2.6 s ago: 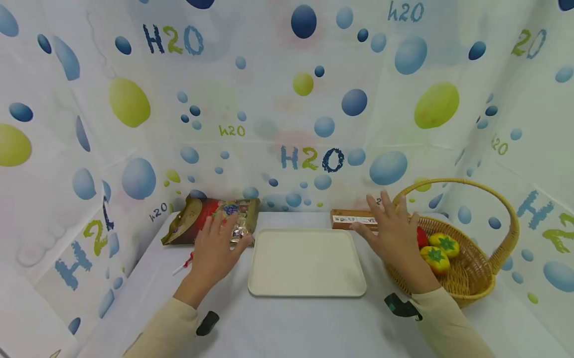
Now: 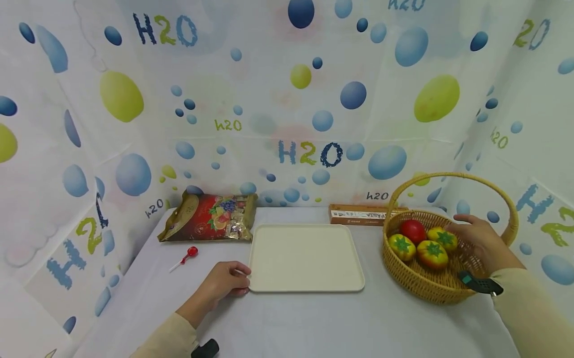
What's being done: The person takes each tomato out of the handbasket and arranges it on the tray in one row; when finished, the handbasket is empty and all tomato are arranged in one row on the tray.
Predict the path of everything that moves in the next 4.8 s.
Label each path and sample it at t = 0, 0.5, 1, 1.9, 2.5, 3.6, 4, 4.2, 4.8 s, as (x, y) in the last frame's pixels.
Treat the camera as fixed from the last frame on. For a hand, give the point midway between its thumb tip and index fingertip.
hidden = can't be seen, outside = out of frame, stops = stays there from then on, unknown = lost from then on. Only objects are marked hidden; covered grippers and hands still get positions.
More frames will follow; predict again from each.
yellow-red tomato with green stem: (442, 240) (442, 240) (439, 239) (438, 236) (442, 230) (434, 221) (416, 226) (395, 223) (341, 217)

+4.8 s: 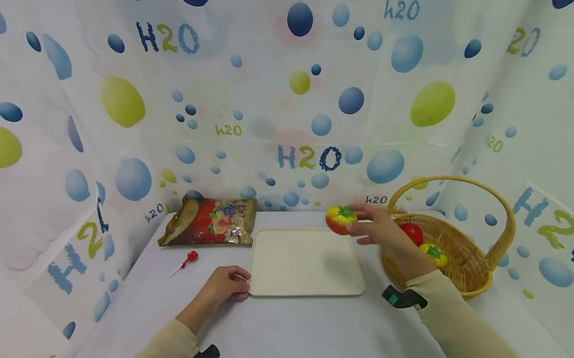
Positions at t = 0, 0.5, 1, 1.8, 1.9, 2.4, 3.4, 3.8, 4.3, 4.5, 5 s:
yellow-red tomato with green stem: (341, 220) (308, 224) (293, 233) (268, 247) (267, 250) (265, 255) stops
right hand: (338, 216) (304, 221) (288, 229) (263, 244) (262, 246) (260, 252) (258, 252) (263, 251) (288, 241) (304, 236) (333, 226)

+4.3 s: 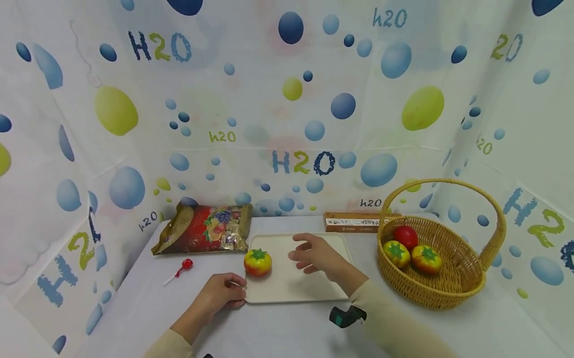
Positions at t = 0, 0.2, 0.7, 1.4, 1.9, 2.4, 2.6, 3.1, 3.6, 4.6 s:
right hand: (284, 246) (299, 241) (328, 230) (400, 213) (424, 210) (420, 213) (420, 214) (408, 219) (402, 225) (399, 230)

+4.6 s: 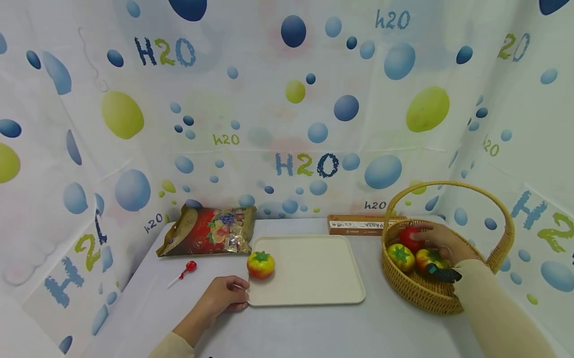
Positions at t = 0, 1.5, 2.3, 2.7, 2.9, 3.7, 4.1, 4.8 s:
red tomato: (413, 238) (420, 224) (415, 228) (408, 229) (404, 228) (363, 229) (349, 228) (329, 232)
right hand: (404, 233) (413, 216) (409, 217) (404, 218) (399, 217) (356, 219) (342, 217) (322, 223)

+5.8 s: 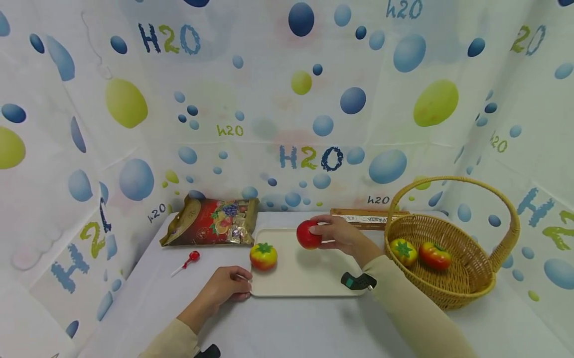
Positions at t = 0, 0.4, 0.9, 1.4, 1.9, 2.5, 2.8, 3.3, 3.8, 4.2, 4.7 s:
red tomato: (309, 235) (301, 239) (296, 244) (291, 249) (290, 254) stops
right hand: (304, 225) (296, 229) (290, 235) (285, 240) (283, 244) (284, 243) (283, 244) (284, 244) (297, 237) (309, 233) (326, 231)

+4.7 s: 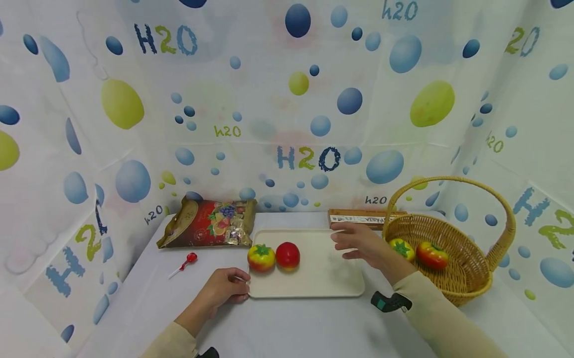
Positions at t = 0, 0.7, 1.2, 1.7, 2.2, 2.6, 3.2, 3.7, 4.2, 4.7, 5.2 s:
right hand: (324, 231) (373, 222) (404, 211) (433, 209) (434, 218) (439, 222) (437, 229) (431, 238) (422, 243) (419, 246) (422, 240)

